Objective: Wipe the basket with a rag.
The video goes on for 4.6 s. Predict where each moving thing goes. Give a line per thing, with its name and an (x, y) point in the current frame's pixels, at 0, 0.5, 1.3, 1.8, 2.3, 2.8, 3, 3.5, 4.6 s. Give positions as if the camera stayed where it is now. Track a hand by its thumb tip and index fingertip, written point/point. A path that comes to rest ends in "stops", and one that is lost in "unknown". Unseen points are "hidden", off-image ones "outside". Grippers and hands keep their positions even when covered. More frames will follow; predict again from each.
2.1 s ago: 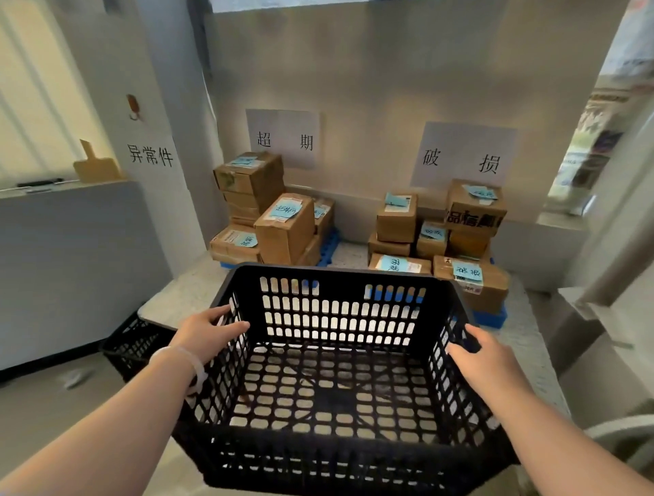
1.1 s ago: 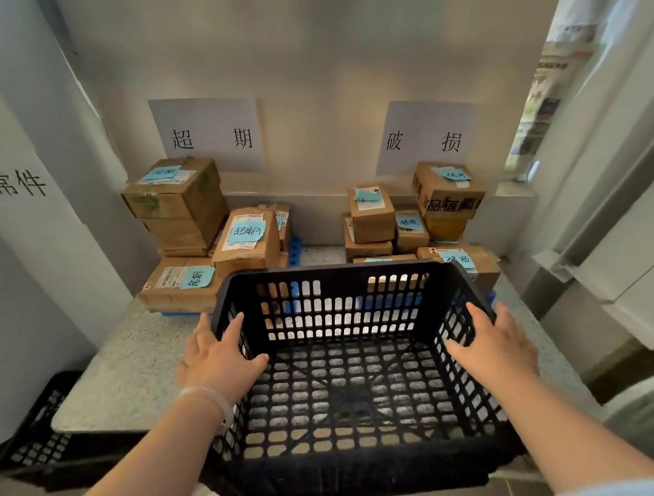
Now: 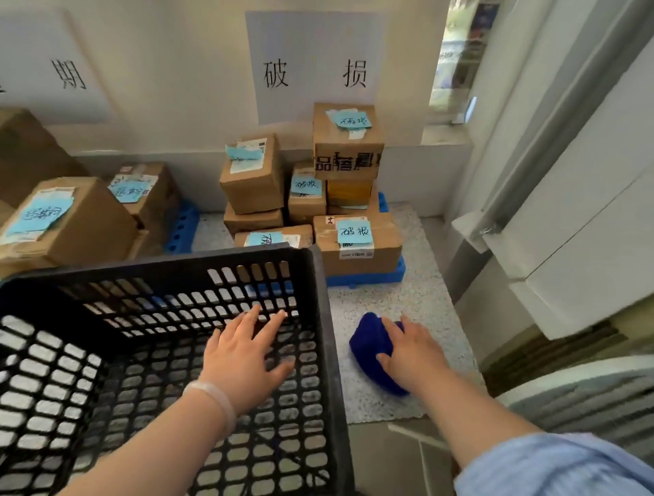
black plastic basket: (169, 384) (169, 384) (169, 384) (141, 383) (145, 377) (148, 384) (149, 377) (149, 373) (156, 379)
blue rag: (378, 350) (385, 341) (146, 316) (99, 296) (95, 304) (279, 302) (262, 296) (97, 314) (210, 315)
left hand: (295, 356)/(280, 302) (277, 355)/(259, 307) (37, 350)/(29, 290) outside outside outside outside outside outside
right hand: (377, 350)/(386, 312) (382, 346)/(367, 327) (154, 322)/(134, 288) (81, 297)/(116, 272) (116, 352)/(97, 318) (270, 317)/(289, 286) (250, 283)/(278, 276) (85, 308)/(112, 295) (231, 312)/(235, 302)

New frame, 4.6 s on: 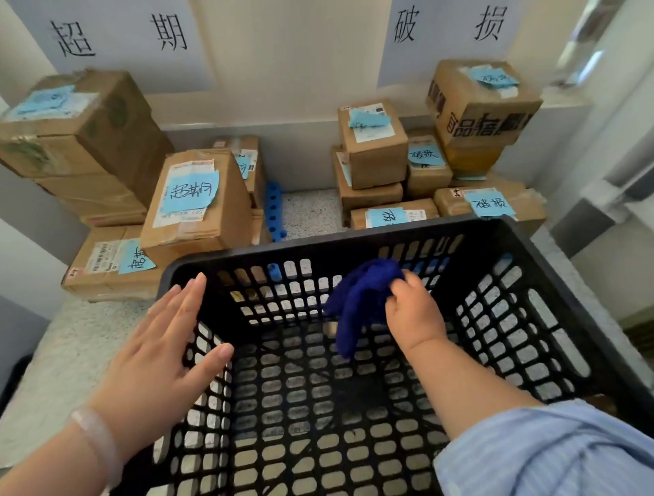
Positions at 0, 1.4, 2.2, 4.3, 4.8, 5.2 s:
black plastic basket: (363, 368) (333, 358) (354, 351) (345, 377) (334, 375) (314, 370)
blue rag: (363, 299) (254, 314) (428, 291) (325, 304) (219, 317) (220, 310)
left hand: (229, 347)/(207, 270) (222, 346)/(198, 273) (238, 350)/(203, 266) (218, 345)/(200, 272) (203, 325)/(179, 269) (167, 436)/(94, 388)
right hand: (391, 294)/(387, 284) (238, 304)/(260, 305) (425, 289)/(444, 287) (311, 300)/(341, 287) (200, 321)/(206, 307) (187, 331)/(205, 302)

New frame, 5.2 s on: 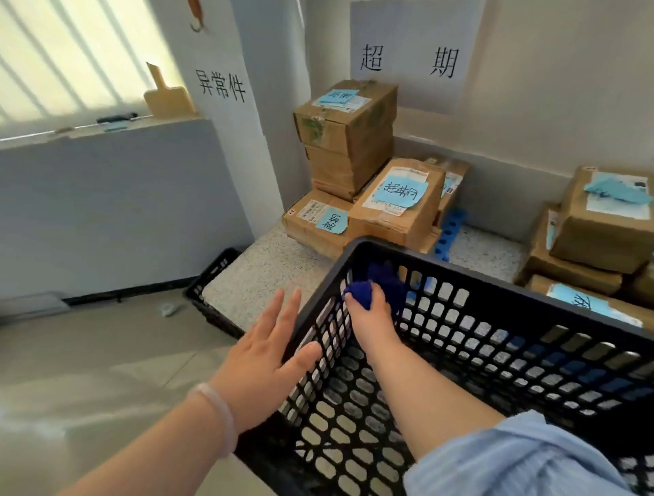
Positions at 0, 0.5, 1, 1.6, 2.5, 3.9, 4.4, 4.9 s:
black plastic basket: (439, 384) (436, 392) (442, 384) (426, 376) (426, 371) (420, 374) stops
blue rag: (374, 290) (329, 337) (303, 383) (349, 315) (356, 325) (337, 386) (346, 360) (338, 374)
left hand: (323, 345)/(302, 288) (300, 374)/(277, 308) (305, 346)/(285, 289) (311, 348)/(289, 290) (319, 348)/(294, 289) (322, 353)/(302, 292) stops
right hand: (347, 290)/(365, 278) (313, 345)/(305, 332) (291, 397)/(281, 394) (350, 305)/(362, 285) (348, 309)/(370, 300) (327, 427)/(323, 415) (340, 399)/(339, 359) (333, 402)/(333, 386)

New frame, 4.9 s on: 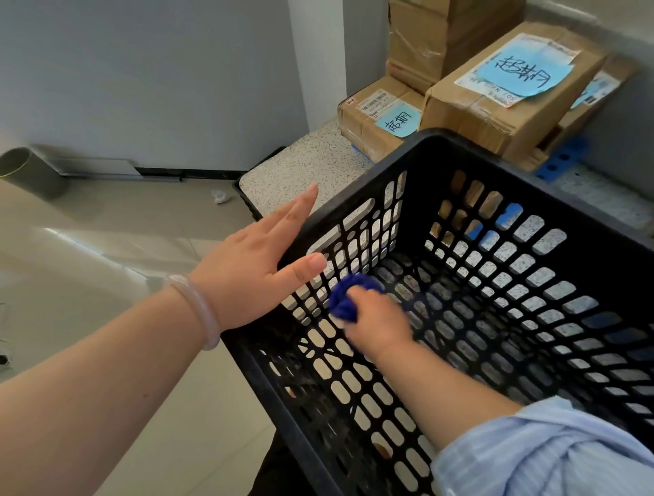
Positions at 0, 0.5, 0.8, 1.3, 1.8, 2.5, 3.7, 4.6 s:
black plastic basket: (445, 322) (451, 332) (471, 352) (489, 374) (496, 384) (498, 404) (504, 398) (532, 421)
blue rag: (354, 297) (407, 298) (401, 307) (359, 398) (449, 326) (435, 450) (509, 398) (570, 427)
left hand: (327, 262)/(323, 181) (327, 265)/(326, 185) (329, 267)/(323, 186) (329, 267)/(324, 187) (328, 269)/(332, 202) (381, 314)/(403, 236) (491, 405)/(534, 406) (538, 389)/(608, 414)
right hand: (342, 322)/(345, 307) (440, 300)/(423, 270) (394, 333)/(403, 303) (383, 437)/(358, 410) (482, 356)/(472, 321) (465, 469)/(446, 447) outside outside

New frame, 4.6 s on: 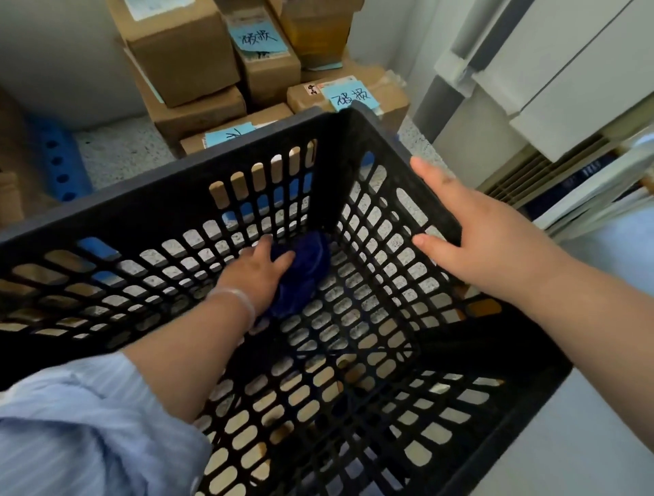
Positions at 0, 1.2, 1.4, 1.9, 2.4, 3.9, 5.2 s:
black plastic basket: (276, 322) (279, 309) (271, 311) (275, 298) (273, 309) stops
blue rag: (298, 272) (332, 266) (361, 297) (356, 246) (401, 238) (449, 331) (401, 328)
left hand: (269, 281)/(293, 244) (316, 272)/(324, 239) (360, 326)/(372, 298) (350, 228)/(344, 198) (422, 259)/(430, 219) (434, 357)/(456, 335) (396, 314)/(402, 297)
right hand: (413, 235)/(416, 150) (425, 204)/(416, 148) (423, 203)/(414, 149) (411, 217)/(412, 146) (437, 191)/(439, 138) (432, 193)/(417, 147) (430, 193)/(420, 148)

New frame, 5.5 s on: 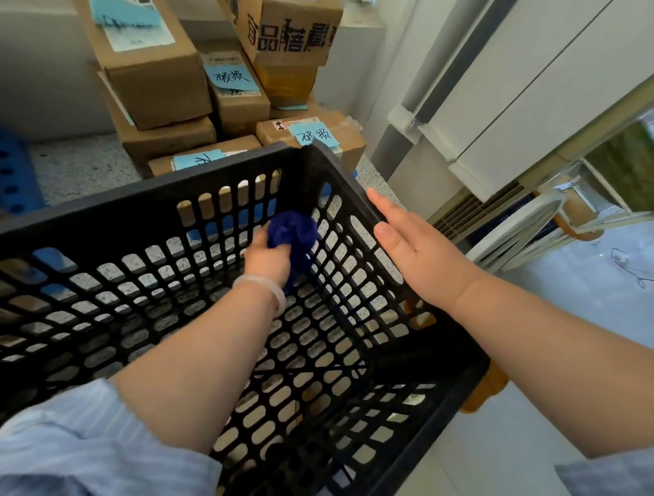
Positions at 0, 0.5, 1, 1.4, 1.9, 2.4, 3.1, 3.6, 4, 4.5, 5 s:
black plastic basket: (235, 327) (212, 343) (204, 365) (202, 376) (202, 376) (147, 426) (148, 399) (143, 398) (143, 407) (179, 383) (204, 372)
blue rag: (291, 240) (377, 349) (358, 367) (351, 390) (224, 444) (153, 440) (149, 434) outside outside outside outside
left hand: (287, 236)/(276, 218) (368, 361)/(379, 335) (344, 403)/(352, 397) (342, 392)/(357, 386) (198, 438)/(199, 382) unknown
right hand: (377, 223)/(368, 186) (372, 224)/(367, 185) (371, 225)/(363, 187) (363, 265)/(344, 207) (224, 424)/(210, 421) (180, 477)/(104, 439) (124, 444)/(100, 442) outside outside outside outside

